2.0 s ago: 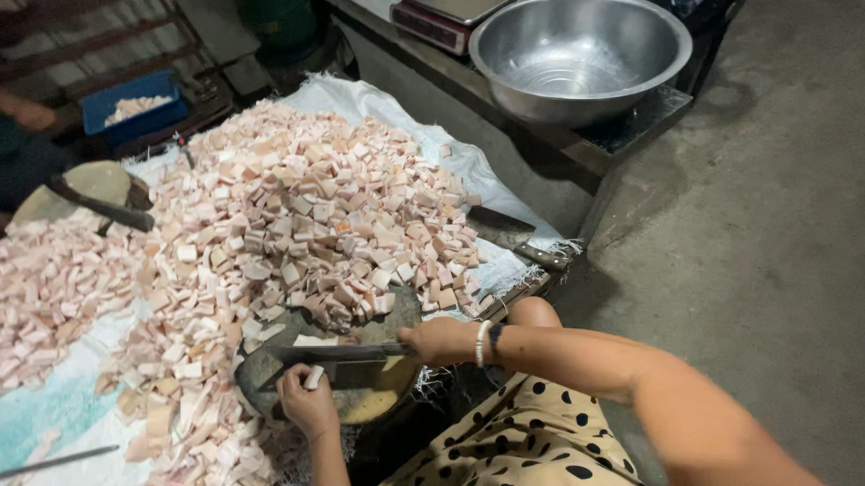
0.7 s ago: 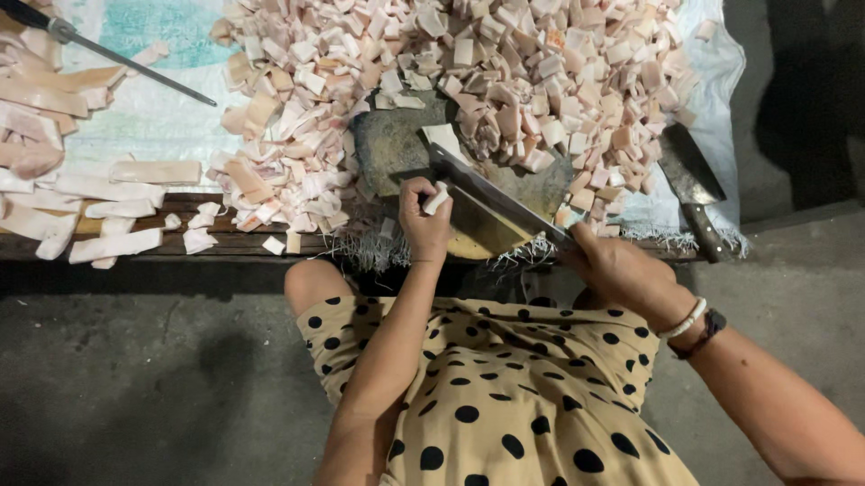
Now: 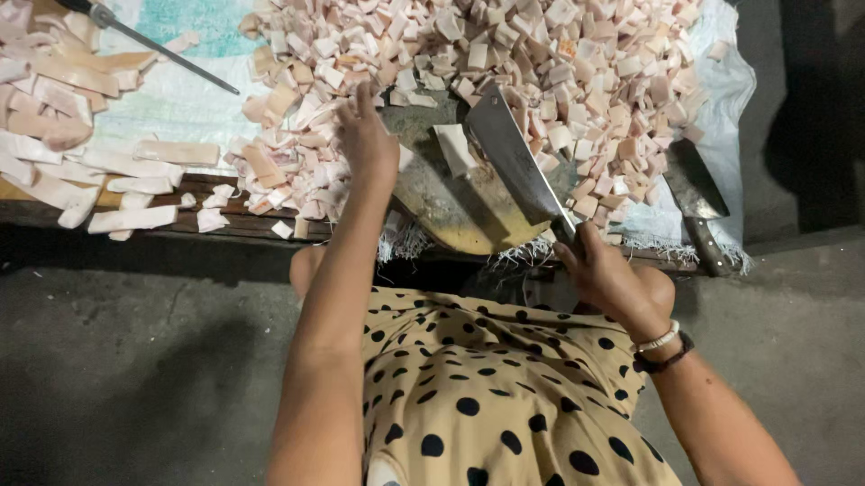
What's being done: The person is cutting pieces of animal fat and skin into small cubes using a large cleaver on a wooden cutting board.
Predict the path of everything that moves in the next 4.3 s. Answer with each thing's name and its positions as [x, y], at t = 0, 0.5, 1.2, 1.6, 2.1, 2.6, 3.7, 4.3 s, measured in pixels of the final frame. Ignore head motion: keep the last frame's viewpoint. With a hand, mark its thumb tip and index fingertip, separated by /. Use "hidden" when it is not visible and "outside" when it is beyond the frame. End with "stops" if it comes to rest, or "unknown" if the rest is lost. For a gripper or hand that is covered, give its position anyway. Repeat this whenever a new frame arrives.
large steel cleaver: [520, 165] [518, 174] [497, 172] [498, 119] [487, 120] [472, 174] [557, 135] [519, 178]
short strip of pork fat: [454, 149] [448, 152] [458, 170] [459, 167] [450, 174] hidden hidden [456, 174]
left hand: [402, 134]/[363, 85] [454, 178]/[428, 154] [454, 187]/[443, 160] [451, 179]/[433, 155] [443, 174]/[431, 160] [441, 183]/[439, 175] [453, 162]/[474, 141] [457, 175]/[454, 161]
right hand: [557, 249]/[580, 243] [555, 246]/[572, 242] [535, 235]/[554, 232] [532, 225]/[554, 203] [530, 224]/[555, 209] [521, 242]/[535, 238] [582, 242]/[586, 248] [560, 273]/[569, 276]

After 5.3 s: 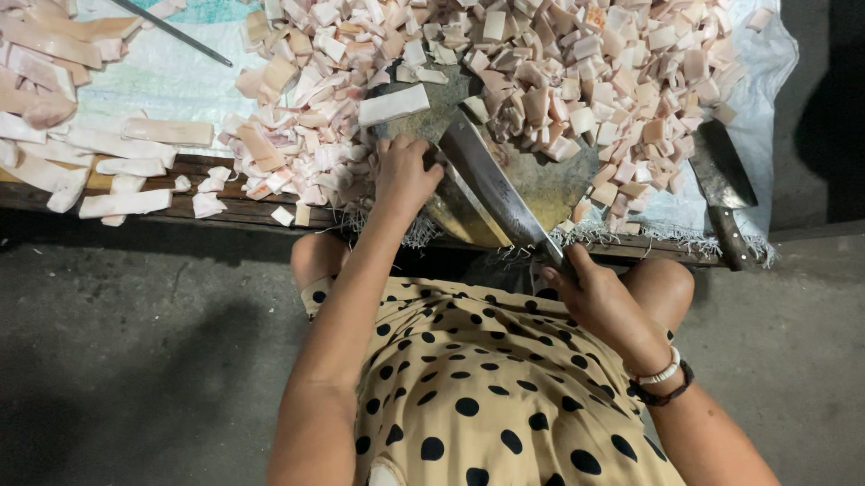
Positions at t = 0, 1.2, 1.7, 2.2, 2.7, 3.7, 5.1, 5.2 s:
large steel cleaver: [495, 189] [483, 185] [554, 207] [602, 85] [625, 48] [621, 94] [712, 31] [722, 37]
short strip of pork fat: [441, 162] hidden [461, 157] hidden hidden hidden hidden hidden
left hand: [439, 168]/[428, 145] [443, 182]/[439, 167] [456, 167]/[447, 170] [562, 188]/[567, 125] [614, 104]/[619, 47] outside [657, 103]/[658, 91] [690, 81]/[682, 66]
right hand: [548, 276]/[567, 267] [520, 269]/[542, 260] [593, 302]/[605, 305] [624, 199]/[649, 167] [645, 165]/[683, 133] [636, 186]/[660, 157] [667, 172]/[709, 141] [680, 167]/[726, 140]

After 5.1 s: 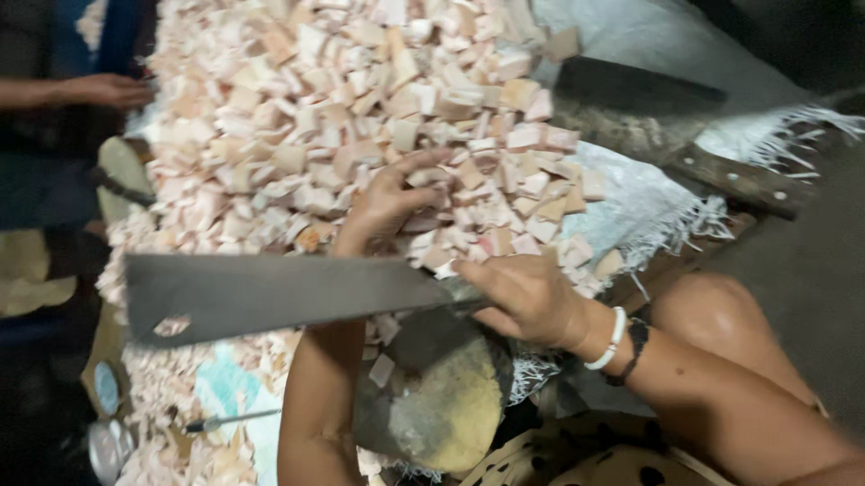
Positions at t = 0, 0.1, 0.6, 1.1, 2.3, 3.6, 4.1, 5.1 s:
large steel cleaver: [297, 293] [315, 270] [356, 201] [319, 243] [458, 100] [419, 136] [412, 108] [339, 189]
left hand: [442, 202]/[447, 165] [409, 204]/[417, 156] [287, 217]/[247, 197] [495, 173]/[509, 147] [400, 264]/[363, 245] [192, 227]/[140, 224] [340, 136]/[331, 123] [287, 362]/[281, 343]
right hand: [479, 311]/[462, 265] [476, 304]/[465, 261] [489, 281]/[480, 245] [489, 294]/[478, 241] [517, 232]/[519, 192] [497, 247]/[498, 209] [492, 237]/[496, 197] [438, 308]/[450, 296]

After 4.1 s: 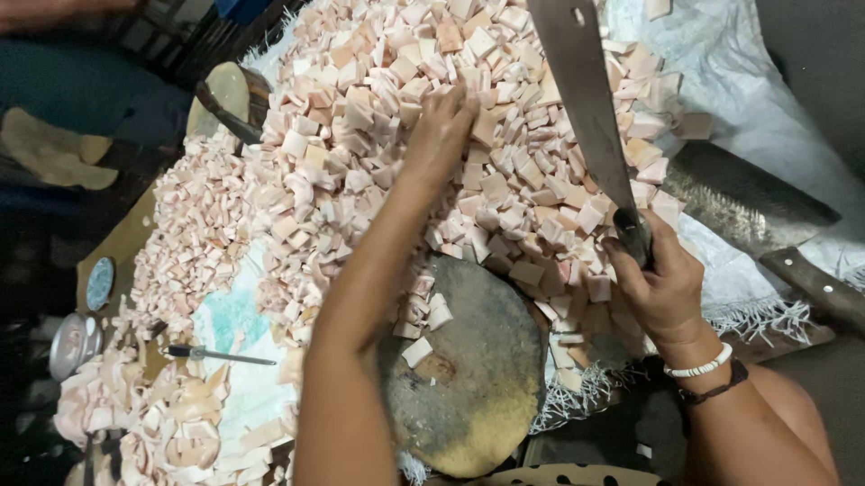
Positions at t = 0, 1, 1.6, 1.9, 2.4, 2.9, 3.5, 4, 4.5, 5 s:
large steel cleaver: [589, 108] [528, 151] [394, 399] [405, 405] [404, 380] [428, 393] [435, 411] [447, 436] [419, 352] [300, 147]
pale pork fat chunk: hidden [362, 287] [401, 374] [401, 380] hidden hidden hidden [404, 376] [418, 295] hidden
left hand: [473, 110]/[468, 96] [350, 297]/[347, 278] [386, 372]/[383, 363] [409, 393]/[386, 377] [410, 388]/[398, 375] [412, 389]/[402, 380] [407, 397]/[396, 382] [405, 386]/[393, 367] [454, 325]/[418, 287] [445, 77]/[444, 62]
right hand: [610, 245]/[633, 211] [563, 288]/[575, 280] outside/[468, 461] outside/[481, 478] [468, 457]/[476, 436] [492, 480]/[508, 463] outside outside outside/[514, 465] [402, 320]/[419, 312]

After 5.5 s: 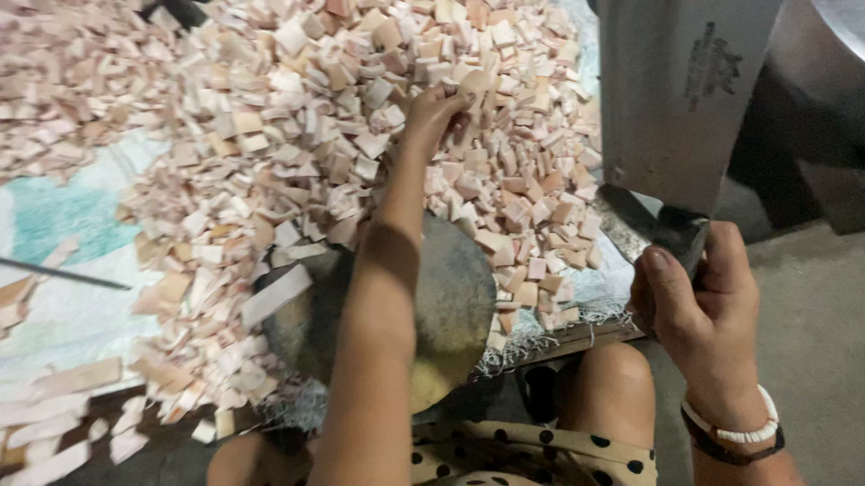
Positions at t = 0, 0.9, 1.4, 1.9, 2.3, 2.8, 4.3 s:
large steel cleaver: [679, 108] [439, 326] [403, 362] [394, 364] [390, 362] [461, 331] [598, 240]
pink pork fat chunk: [473, 86] [365, 312] [337, 330] [338, 339] [357, 352] [397, 294] hidden
left hand: [469, 97]/[468, 99] [346, 334]/[352, 322] [333, 349]/[313, 323] [340, 355]/[325, 337] [359, 352]/[349, 342] [397, 311]/[387, 285] [443, 218]/[444, 215]
right hand: [657, 253]/[667, 247] [508, 433]/[521, 417] [475, 453]/[498, 442] [469, 452]/[486, 432] [458, 439]/[481, 421] [530, 438]/[554, 433] [620, 373]/[624, 376]

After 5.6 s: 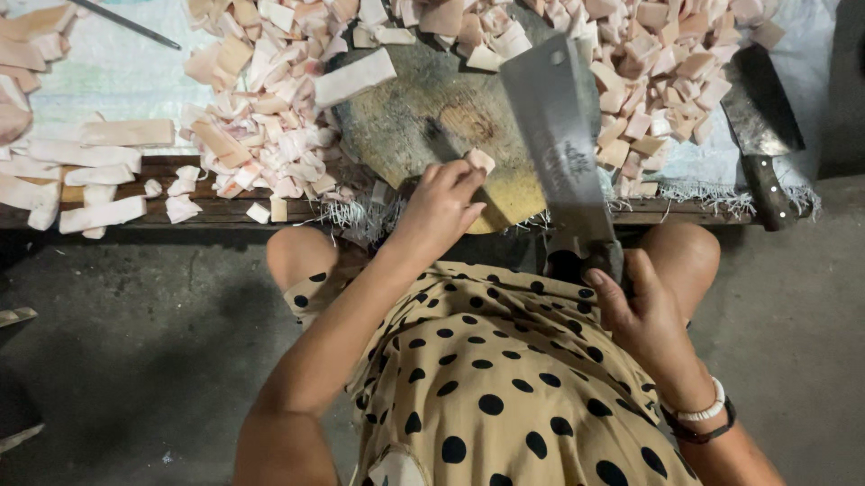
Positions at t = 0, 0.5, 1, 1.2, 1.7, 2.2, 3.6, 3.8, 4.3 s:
large steel cleaver: [562, 149] [520, 195] [521, 208] [511, 197] [535, 225] [593, 140] [582, 160] [556, 172] [557, 184]
pork fat chunk with skin: [480, 162] [460, 175] [457, 184] [458, 179] [459, 168] [461, 155] [512, 136] [496, 136] [489, 138]
left hand: [480, 208]/[479, 179] [462, 199]/[440, 171] [460, 202]/[442, 170] [460, 198]/[449, 182] [465, 208]/[470, 196] [456, 150]/[454, 129] [491, 149]/[496, 128] [479, 141]/[480, 126] [489, 151]/[479, 134]
right hand: [596, 276]/[610, 282] [586, 286]/[602, 271] [596, 296]/[618, 285] [586, 282]/[605, 266] [601, 323]/[616, 295] [641, 257]/[638, 275] [622, 274]/[644, 279] [607, 281]/[632, 278] [608, 287]/[634, 282]

